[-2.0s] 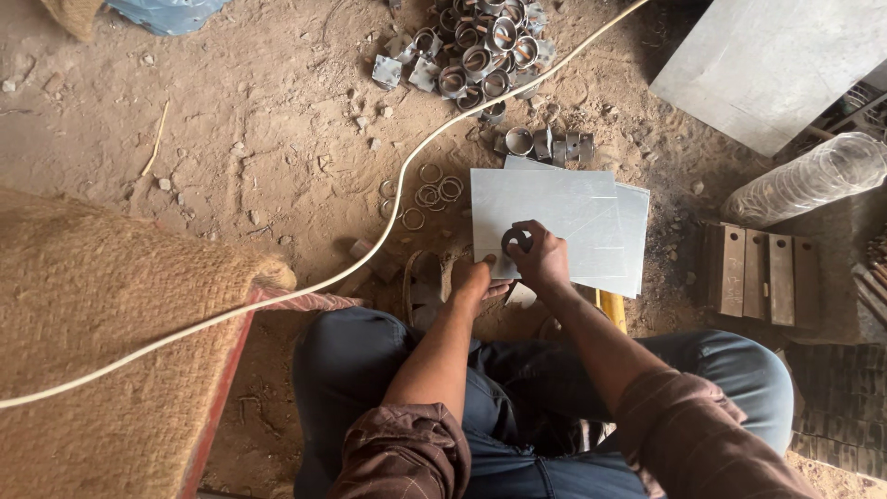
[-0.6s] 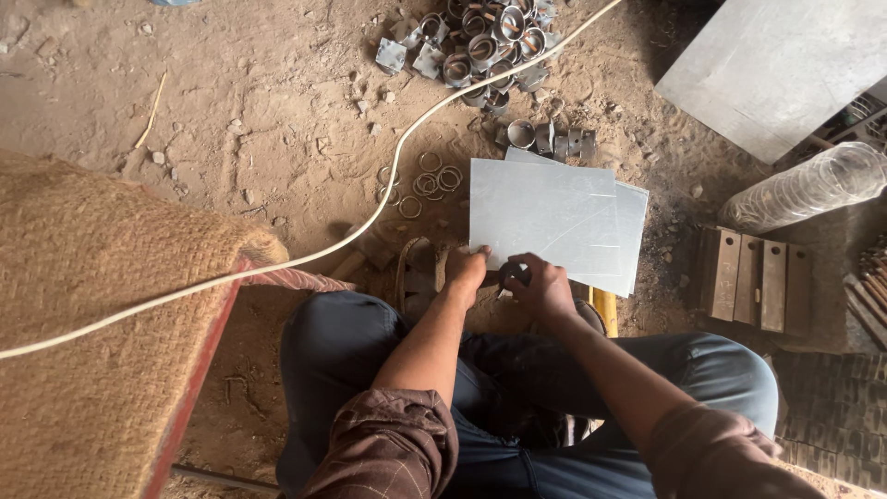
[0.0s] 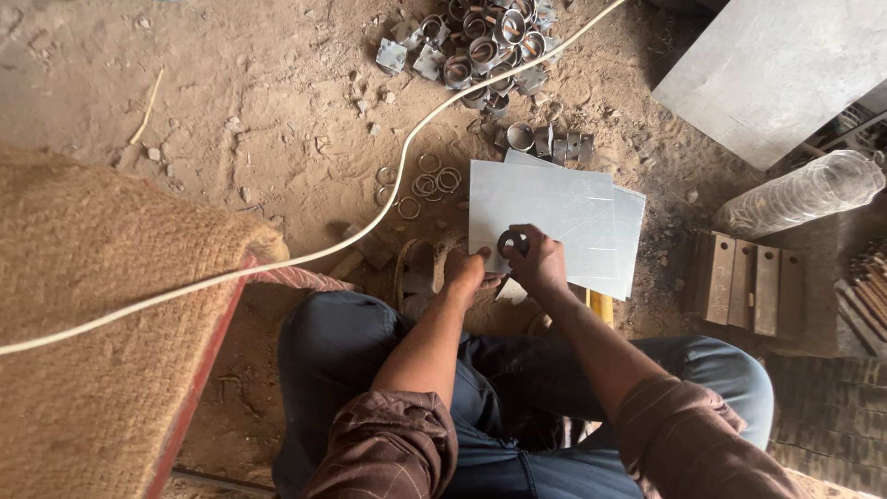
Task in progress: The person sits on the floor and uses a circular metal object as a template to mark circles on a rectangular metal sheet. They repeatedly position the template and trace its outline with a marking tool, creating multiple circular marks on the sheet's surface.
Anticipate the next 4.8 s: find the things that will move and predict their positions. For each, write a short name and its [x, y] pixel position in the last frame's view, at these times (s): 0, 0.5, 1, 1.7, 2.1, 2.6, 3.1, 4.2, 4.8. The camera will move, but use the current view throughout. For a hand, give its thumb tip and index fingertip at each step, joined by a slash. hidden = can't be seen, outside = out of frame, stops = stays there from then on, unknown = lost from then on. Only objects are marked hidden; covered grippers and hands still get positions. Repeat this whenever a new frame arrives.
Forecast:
dark metal disc with centre hole: [513, 245] [516, 248] [513, 238] [513, 245] [507, 292] [503, 232] [470, 226] stops
right hand: [506, 249]/[510, 231] [514, 251]/[518, 233] [509, 239]/[512, 224] [509, 245]/[512, 231] [505, 290]/[503, 277] [506, 236]/[503, 223] [469, 226]/[465, 218] stops

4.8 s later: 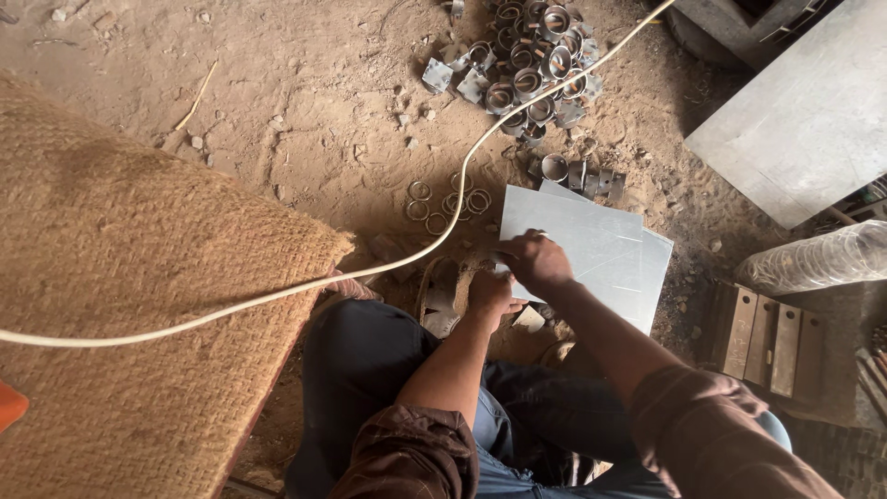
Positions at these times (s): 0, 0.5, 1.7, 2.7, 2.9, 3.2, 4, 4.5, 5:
rectangular grey metal sheet: [570, 256] [567, 256] [570, 255] [571, 256] [566, 256] [563, 256] [554, 261] [549, 266] [555, 271]
dark metal disc with centre hole: [503, 255] [490, 253] [502, 248] [497, 247] [509, 254] [559, 269] [542, 321] [537, 325] [576, 318]
left hand: [513, 271]/[513, 277] [508, 268]/[510, 275] [513, 272]/[514, 272] [511, 271]/[506, 272] [510, 274]/[502, 275] [508, 277]/[507, 278] [505, 292]/[481, 288] [501, 300]/[457, 262] [505, 316]/[497, 305]
right hand: [498, 254]/[492, 250] [490, 253]/[492, 236] [497, 251]/[496, 236] [496, 250]/[493, 236] [510, 255]/[507, 241] [555, 274]/[555, 263] [545, 326]/[537, 316] [540, 325]/[534, 319] [579, 317]/[577, 309]

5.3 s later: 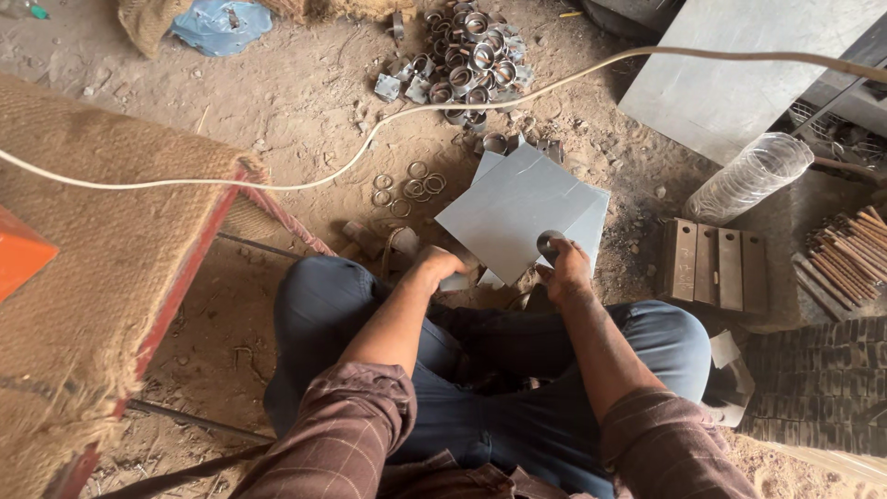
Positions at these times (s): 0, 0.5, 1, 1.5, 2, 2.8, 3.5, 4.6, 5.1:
rectangular grey metal sheet: [517, 213] [513, 211] [506, 199] [503, 201] [510, 196] [512, 196] [499, 207] [500, 204] [499, 198]
dark metal disc with centre hole: [550, 244] [544, 242] [546, 224] [548, 245] [547, 245] [550, 242] [545, 250] [500, 277] [501, 268]
small square metal plate: [453, 281] [451, 258] [442, 266] [449, 256] [460, 250] [465, 257] hidden hidden hidden
left hand: [469, 267]/[459, 261] [462, 246]/[434, 208] [455, 254]/[447, 248] [437, 254]/[446, 234] [455, 252]/[451, 234] [460, 256]/[451, 243] [456, 258]/[450, 250] [458, 248]/[445, 237] [458, 249]/[451, 248]
right hand: [553, 240]/[554, 238] [549, 237]/[543, 238] [549, 223]/[550, 220] [548, 241]/[551, 240] [548, 240]/[550, 239] [551, 238]/[551, 240] [546, 245]/[546, 247] [503, 276]/[501, 273] [509, 263]/[509, 253]

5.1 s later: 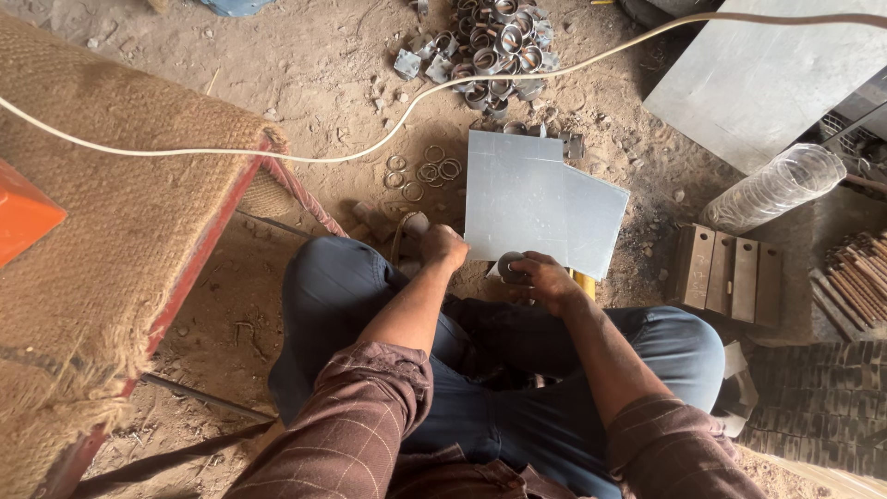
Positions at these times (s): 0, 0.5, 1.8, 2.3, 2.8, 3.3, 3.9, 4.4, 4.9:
dark metal disc with centre hole: [511, 268] [514, 269] [529, 247] stops
left hand: [468, 245]/[461, 243] [468, 248]/[462, 246] [475, 260]/[462, 251] [470, 257]/[457, 232] [475, 257]/[468, 221] [473, 255]/[468, 221] [458, 247]/[469, 224] [454, 247]/[467, 221] [451, 253]/[453, 247]
right hand: [521, 263]/[521, 252] [516, 265]/[513, 262] [533, 245]/[527, 243] stops

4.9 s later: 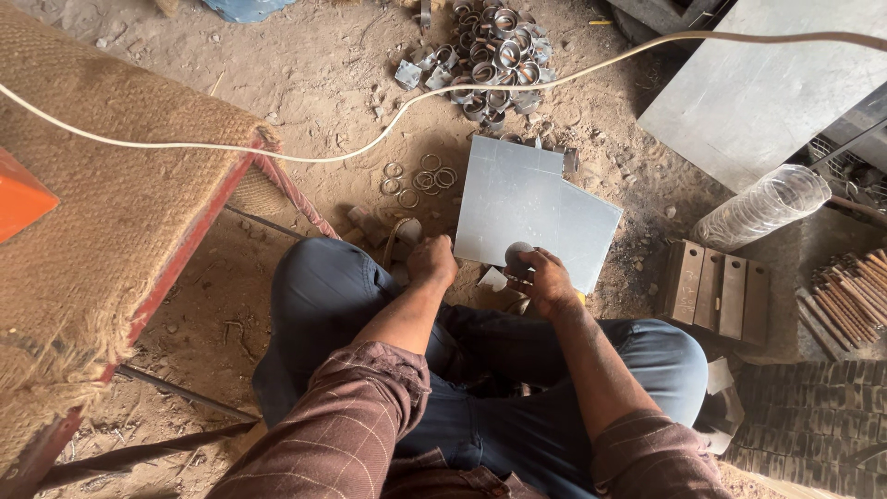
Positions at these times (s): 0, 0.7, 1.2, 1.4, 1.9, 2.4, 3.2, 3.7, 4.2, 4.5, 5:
dark metal disc with centre hole: [520, 256] [518, 258] [519, 257] [519, 257] [519, 257] [518, 255] [512, 259] [513, 263] [510, 262] [501, 262] [501, 246]
left hand: [444, 258]/[447, 252] [445, 257]/[448, 255] [449, 263]/[446, 264] [447, 262]/[446, 266] [444, 261]/[445, 263] [441, 244]/[438, 247] [481, 236]/[457, 234] [478, 242]/[473, 241] [478, 243]/[477, 245] stops
right hand: [525, 254]/[520, 250] [524, 256]/[523, 250] [523, 255]/[522, 250] [524, 255]/[520, 250] [523, 255]/[519, 250] [523, 253]/[519, 249] [517, 256]/[523, 251] [517, 258]/[518, 254] [509, 261]/[512, 261] [499, 265]/[509, 248] [495, 246]/[502, 235]

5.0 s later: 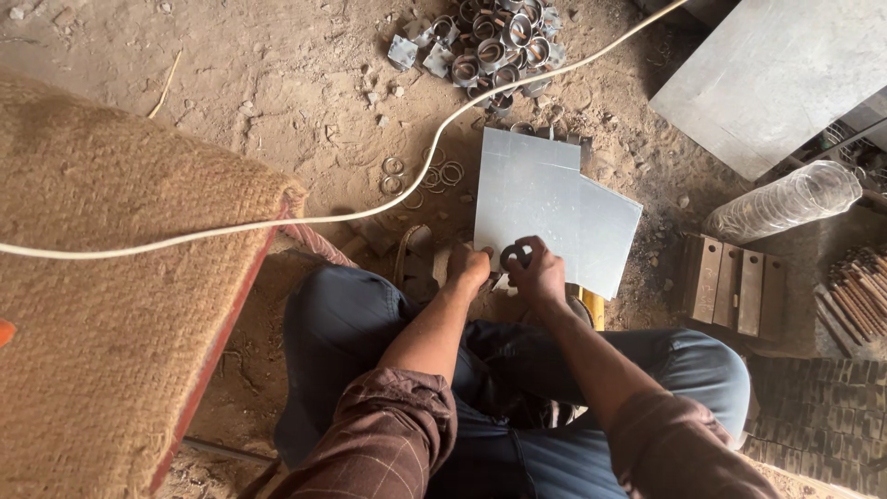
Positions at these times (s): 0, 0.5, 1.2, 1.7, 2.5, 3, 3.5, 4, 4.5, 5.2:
dark metal disc with centre hole: [516, 258] [515, 257] [517, 249] [516, 247] [519, 270] [515, 240] [519, 260] [508, 233] [505, 228] [499, 225]
right hand: [510, 259]/[516, 245] [507, 259]/[515, 247] [511, 251]/[517, 239] [511, 249]/[517, 238] [514, 276]/[518, 259] [511, 243]/[514, 230] [513, 269]/[514, 252] [508, 239]/[505, 226] [506, 235]/[501, 219] [495, 228]/[493, 221]

